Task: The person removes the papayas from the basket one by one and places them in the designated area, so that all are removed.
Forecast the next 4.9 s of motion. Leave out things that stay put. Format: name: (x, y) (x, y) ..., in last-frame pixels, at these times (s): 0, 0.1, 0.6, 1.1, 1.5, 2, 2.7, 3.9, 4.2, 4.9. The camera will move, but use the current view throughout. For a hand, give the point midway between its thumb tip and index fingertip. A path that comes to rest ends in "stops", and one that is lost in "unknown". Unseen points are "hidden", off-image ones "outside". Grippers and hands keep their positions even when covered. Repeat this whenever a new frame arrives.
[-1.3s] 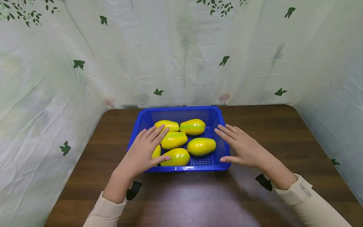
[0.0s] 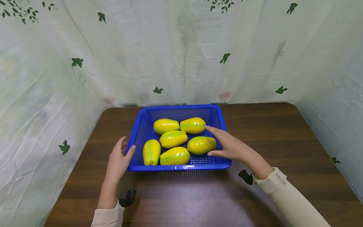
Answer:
yellow papaya: (201, 145) (201, 145) (201, 145) (201, 145) (199, 144) (199, 144) (196, 140) (202, 126) (209, 122) (225, 116)
right hand: (201, 140) (200, 140) (195, 139) (192, 140) (192, 142) (192, 143) (190, 140) (200, 125) (208, 121) (225, 114)

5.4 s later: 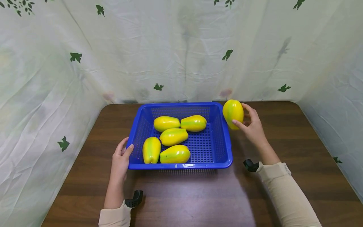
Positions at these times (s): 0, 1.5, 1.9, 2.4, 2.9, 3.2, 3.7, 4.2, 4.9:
yellow papaya: (233, 114) (235, 130) (234, 130) stops
right hand: (232, 113) (233, 124) (232, 123) (234, 119) (235, 112) (232, 109) (219, 104) (204, 102) (190, 106)

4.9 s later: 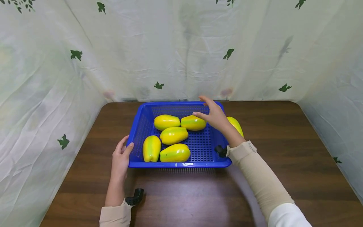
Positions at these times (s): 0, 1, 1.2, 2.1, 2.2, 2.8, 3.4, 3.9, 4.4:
yellow papaya: (193, 122) (193, 122) (193, 122) (193, 123) (192, 122) (192, 117) (196, 108) (205, 101) (219, 100)
right hand: (191, 105) (188, 116) (188, 118) (190, 121) (190, 120) (190, 115) (195, 108) (206, 103) (220, 102)

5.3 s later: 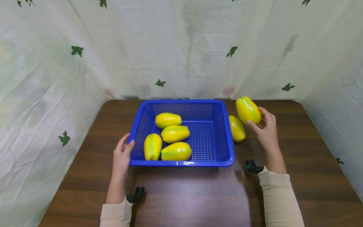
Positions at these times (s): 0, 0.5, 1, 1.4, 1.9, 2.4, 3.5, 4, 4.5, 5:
yellow papaya: (248, 112) (253, 121) (252, 127) stops
right hand: (248, 114) (251, 123) (251, 128) (250, 128) (254, 124) (255, 116) (221, 95) (197, 102) (178, 118) (174, 130)

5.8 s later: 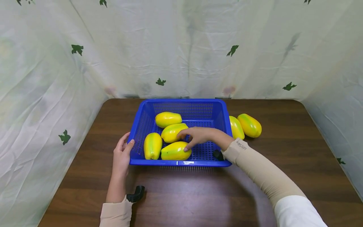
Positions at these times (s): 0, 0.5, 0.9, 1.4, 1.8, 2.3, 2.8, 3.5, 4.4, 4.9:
yellow papaya: (176, 151) (177, 151) (177, 151) (174, 145) (173, 138) (175, 126) (183, 109) (203, 95) (234, 97) (255, 106)
right hand: (175, 144) (175, 146) (176, 146) (175, 139) (176, 133) (180, 124) (189, 111) (209, 100) (238, 103) (257, 111)

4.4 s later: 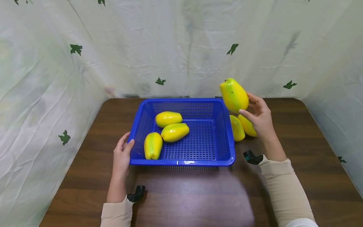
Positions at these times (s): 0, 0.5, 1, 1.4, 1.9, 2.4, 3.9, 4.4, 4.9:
yellow papaya: (234, 96) (256, 105) (271, 113) (272, 120) (270, 127) stops
right hand: (238, 102) (257, 110) (271, 119) (272, 124) (270, 129) (269, 129) (263, 101) (228, 95) (199, 99)

